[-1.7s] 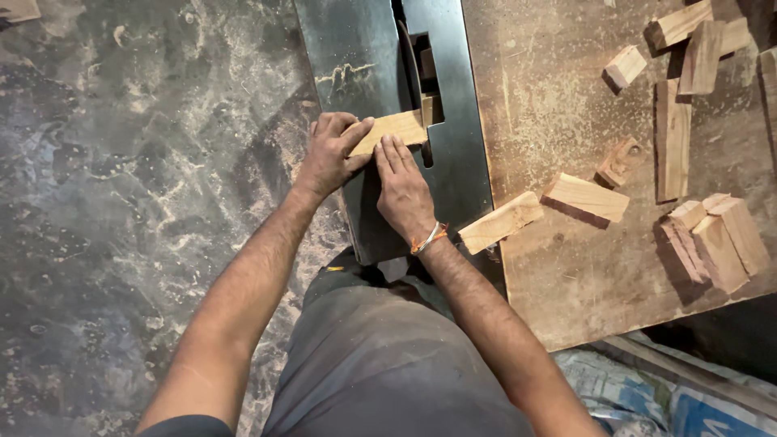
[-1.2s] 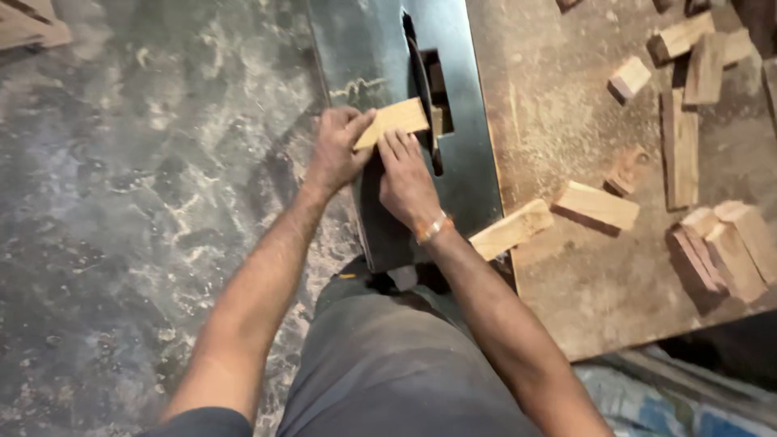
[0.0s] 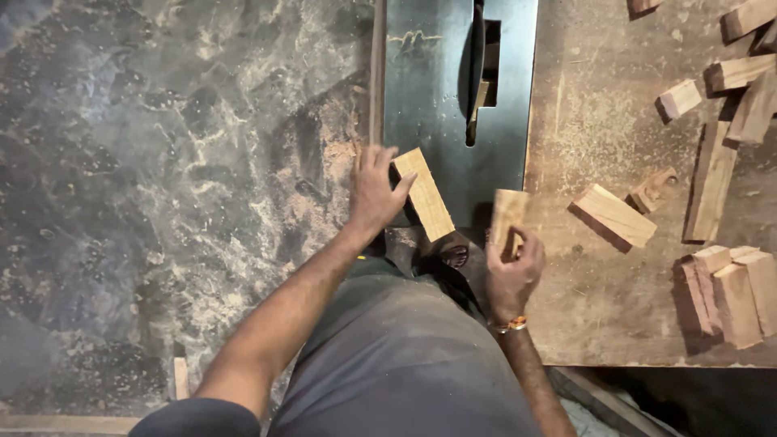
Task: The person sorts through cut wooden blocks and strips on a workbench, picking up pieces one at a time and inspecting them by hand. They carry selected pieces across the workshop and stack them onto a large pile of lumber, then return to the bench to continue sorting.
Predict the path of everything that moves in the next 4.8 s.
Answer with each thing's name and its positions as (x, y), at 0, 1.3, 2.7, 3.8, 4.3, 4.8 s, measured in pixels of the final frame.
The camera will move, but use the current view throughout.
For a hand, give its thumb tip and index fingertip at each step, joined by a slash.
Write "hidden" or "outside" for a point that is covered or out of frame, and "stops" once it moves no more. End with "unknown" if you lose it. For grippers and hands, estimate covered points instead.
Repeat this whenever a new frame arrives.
short tan wooden block: (424, 194) (404, 171) (443, 100) (446, 71) (429, 68) (416, 196)
pale yellow wooden block: (507, 223) (418, 185) (451, 128) (455, 100) (435, 94) (431, 218)
left hand: (414, 176)/(395, 150) (413, 181)/(399, 164) (411, 136)/(424, 93) (412, 110)/(430, 61) (403, 105)/(413, 46) (417, 222)/(402, 192)
right hand: (493, 242)/(514, 228) (416, 218)/(433, 170) (427, 146)/(431, 114) (427, 112)/(431, 79) (404, 126)/(399, 108) (416, 236)/(405, 230)

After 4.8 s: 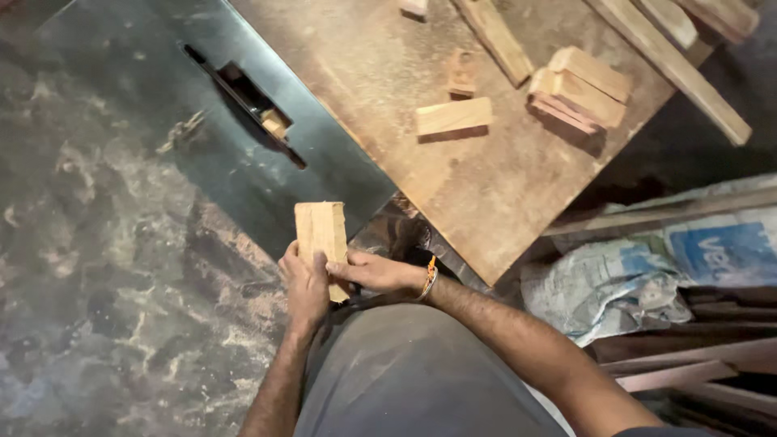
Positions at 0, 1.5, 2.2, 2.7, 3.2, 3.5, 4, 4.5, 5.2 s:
short tan wooden block: (307, 237) (454, 279) (484, 241) (493, 187) (499, 180) (479, 208) (478, 212) (477, 226) (481, 203)
pale yellow wooden block: (331, 243) (538, 167) (538, 167) (538, 167) (538, 167) (538, 167) (538, 167) (538, 167) hidden
light grained wooden block: (454, 118) (454, 118) (454, 118) (454, 118) (454, 118) (454, 118) (454, 118) (441, 114) (526, 157)
pinkish wooden block: hidden (649, 94) (564, 125) (562, 141) (562, 141) (562, 141) (562, 141) hidden hidden
grey-streaked wooden block: hidden (637, 65) (522, 147) (529, 120) (540, 116) (532, 110) (546, 118) (544, 124) (541, 132)
left hand: (326, 254)/(298, 241) (479, 289)/(452, 280) (511, 250)/(482, 242) (526, 198)/(497, 187) (526, 193)/(504, 177) (509, 219)/(483, 202) (507, 227)/(481, 208) (502, 233)/(478, 216) (508, 219)/(490, 200)
right hand: (333, 266)/(324, 268) (600, 91)/(646, 42) (529, 166)/(534, 130) (546, 124)/(545, 115) (546, 120)/(549, 103) (531, 111)/(536, 97) (550, 138)/(556, 133) (452, 131)/(441, 109) (532, 182)/(540, 155)

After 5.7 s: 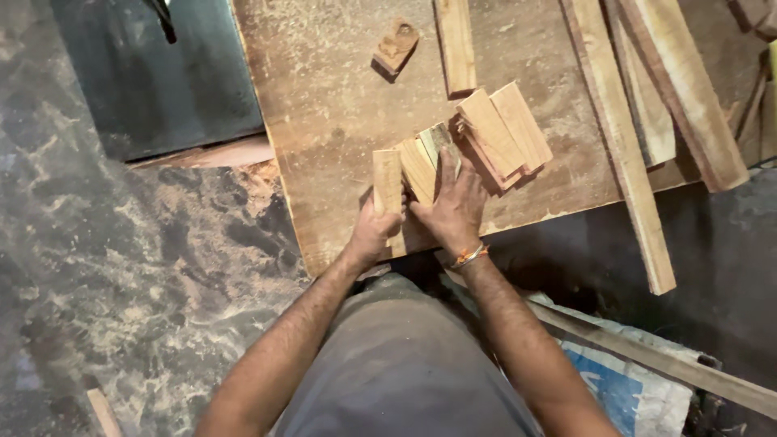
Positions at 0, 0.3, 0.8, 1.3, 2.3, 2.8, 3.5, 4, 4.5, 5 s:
short tan wooden block: (387, 185) (391, 173) (385, 172) (372, 184) (374, 161) (450, 133) (346, 183) (77, 243) (230, 80) (302, 88)
stack of reddish wooden blocks: (504, 135) (504, 135) (504, 135) (504, 135) (542, 105) stops
long pale wooden strip: (613, 121) (613, 121) (613, 121) (613, 121) (613, 121) (591, 86) (659, 87) (308, 92) (113, 147) (110, 135)
left hand: (401, 215)/(402, 187) (402, 205)/(404, 176) (403, 202)/(400, 172) (390, 212)/(385, 182) (395, 192)/(390, 173) (469, 167)/(466, 150) (341, 187)/(355, 179) (100, 263)/(74, 238) (238, 108)/(209, 64) (300, 146)/(299, 94)
right hand: (414, 205)/(448, 146) (417, 195)/(450, 138) (417, 194)/(451, 141) (425, 181)/(452, 122) (527, 112)/(569, 79) (572, 114)/(604, 99) (647, 71)/(670, 49) (332, 80)/(349, 59) (169, 133)/(163, 141) (254, 171)/(265, 169)

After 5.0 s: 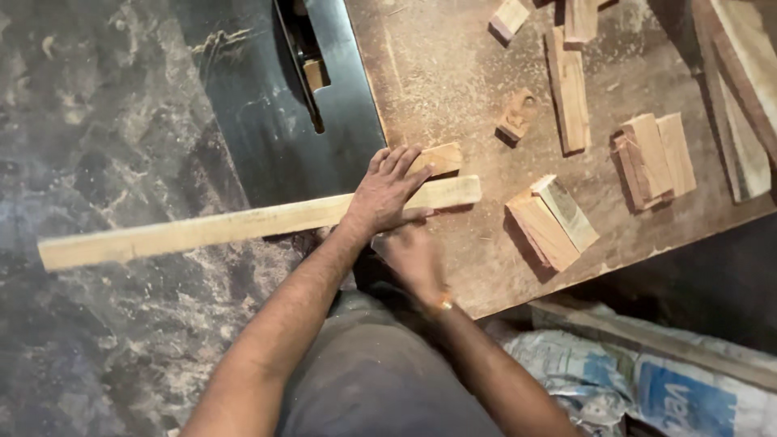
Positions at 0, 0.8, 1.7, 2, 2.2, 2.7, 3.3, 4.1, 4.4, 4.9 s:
short tan wooden block: (432, 160) (438, 160) (402, 147) (357, 105) (344, 92) (339, 70) outside (408, 155) (396, 182) (400, 179)
long pale wooden strip: (267, 221) (266, 232) (236, 234) (198, 196) (184, 177) (168, 150) (100, 143) (274, 219) (267, 217) (279, 217)
pale cut wooden block: hidden hidden hidden hidden hidden hidden (360, 30) (478, 122) stops
left hand: (432, 213)/(429, 166) (433, 213)/(436, 166) (313, 232)/(277, 182) (239, 207)/(214, 175) (225, 192)/(197, 162) (213, 166)/(187, 135) (171, 132)/(141, 111) (334, 235)/(329, 192) (386, 236)/(386, 190) (391, 227)/(393, 192)
right hand: (384, 236)/(390, 232) (458, 182)/(477, 161) (425, 188)/(400, 145) (393, 136)/(357, 102) (378, 131)/(345, 90) (369, 116)/(339, 64) (367, 52)/outside (421, 177)/(414, 155) (427, 198)/(419, 161) (435, 210)/(452, 186)

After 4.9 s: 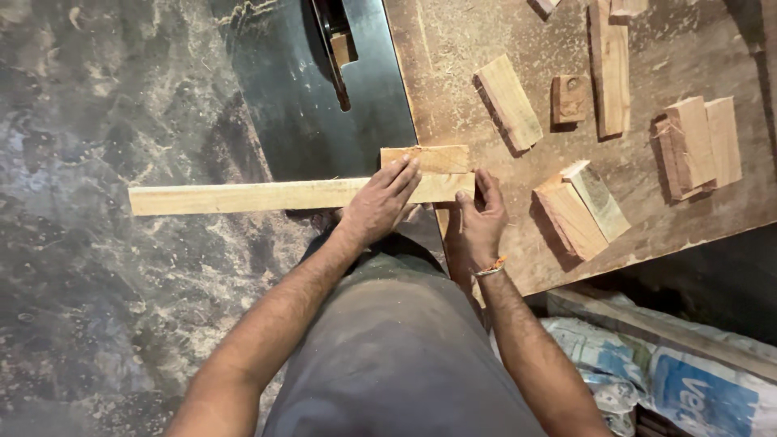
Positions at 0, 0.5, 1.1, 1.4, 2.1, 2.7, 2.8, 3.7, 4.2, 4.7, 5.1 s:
short tan wooden block: (425, 159) (422, 157) (407, 151) (396, 100) (363, 35) outside outside (455, 135) (432, 163) (426, 164) (415, 155)
long pale wooden strip: (303, 194) (298, 201) (284, 203) (279, 163) (246, 104) (189, 106) (189, 129) (338, 195) (343, 192) (342, 192) (332, 191)
pale cut wooden block: hidden hidden hidden hidden hidden (372, 7) (390, 11) (535, 88) stops
left hand: (414, 207)/(417, 172) (412, 210)/(414, 170) (411, 205)/(412, 162) (296, 185)/(260, 139) (255, 127)/(220, 90) (231, 106)/(197, 81) (230, 132)/(197, 109) (367, 216)/(356, 172) (430, 214)/(433, 174) (426, 213)/(430, 173) (401, 205)/(403, 169)
right hand: (460, 191)/(478, 167) (456, 188)/(469, 167) (433, 186)/(408, 145) (426, 141)/(396, 100) (397, 86)/(367, 32) (392, 34)/outside (406, 38)/outside (463, 165)/(463, 138) (466, 190)/(485, 169) (460, 193)/(478, 167) (435, 201)/(413, 154)

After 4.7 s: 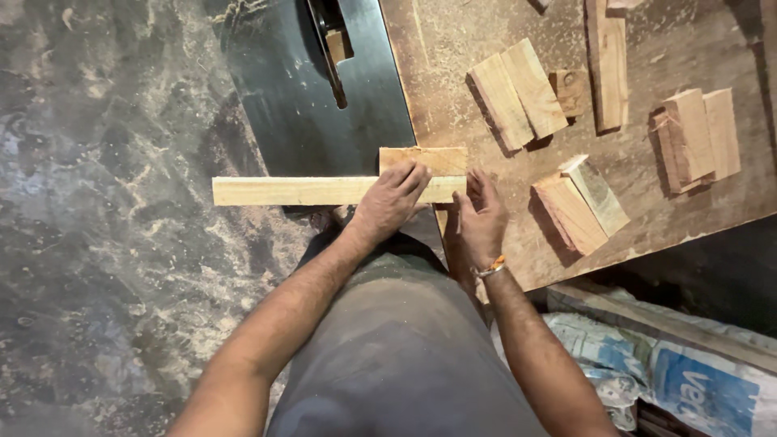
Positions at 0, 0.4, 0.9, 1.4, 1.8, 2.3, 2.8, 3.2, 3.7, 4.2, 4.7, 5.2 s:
short tan wooden block: (424, 160) (412, 152) (374, 67) (357, 34) outside (411, 58) (569, 103) (556, 39) (582, 37) (403, 153) stops
long pale wooden strip: (340, 191) (329, 189) (303, 122) (286, 93) (222, 70) (274, 159) (336, 186) (344, 200) (351, 194) (363, 191) stops
pale cut wooden block: hidden hidden hidden hidden (351, 9) (382, 84) (527, 113) (523, 64) (526, 82) stops
left hand: (424, 210)/(428, 170) (399, 203)/(401, 166) (284, 152)/(258, 112) (268, 124)/(241, 80) (244, 89)/(209, 49) (271, 191)/(241, 158) (335, 211)/(317, 174) (346, 223)/(329, 187) (356, 216)/(338, 181) (405, 206)/(402, 160) stops
right hand: (458, 189)/(475, 163) (433, 198)/(410, 151) (412, 102)/(373, 67) (397, 65)/(359, 33) (379, 29)/outside (384, 128)/(422, 74) (504, 142)/(568, 113) (517, 97)/(565, 38) (551, 71)/(592, 49) (436, 169)/(412, 142) (436, 188)/(458, 155) (422, 203)/(439, 146)

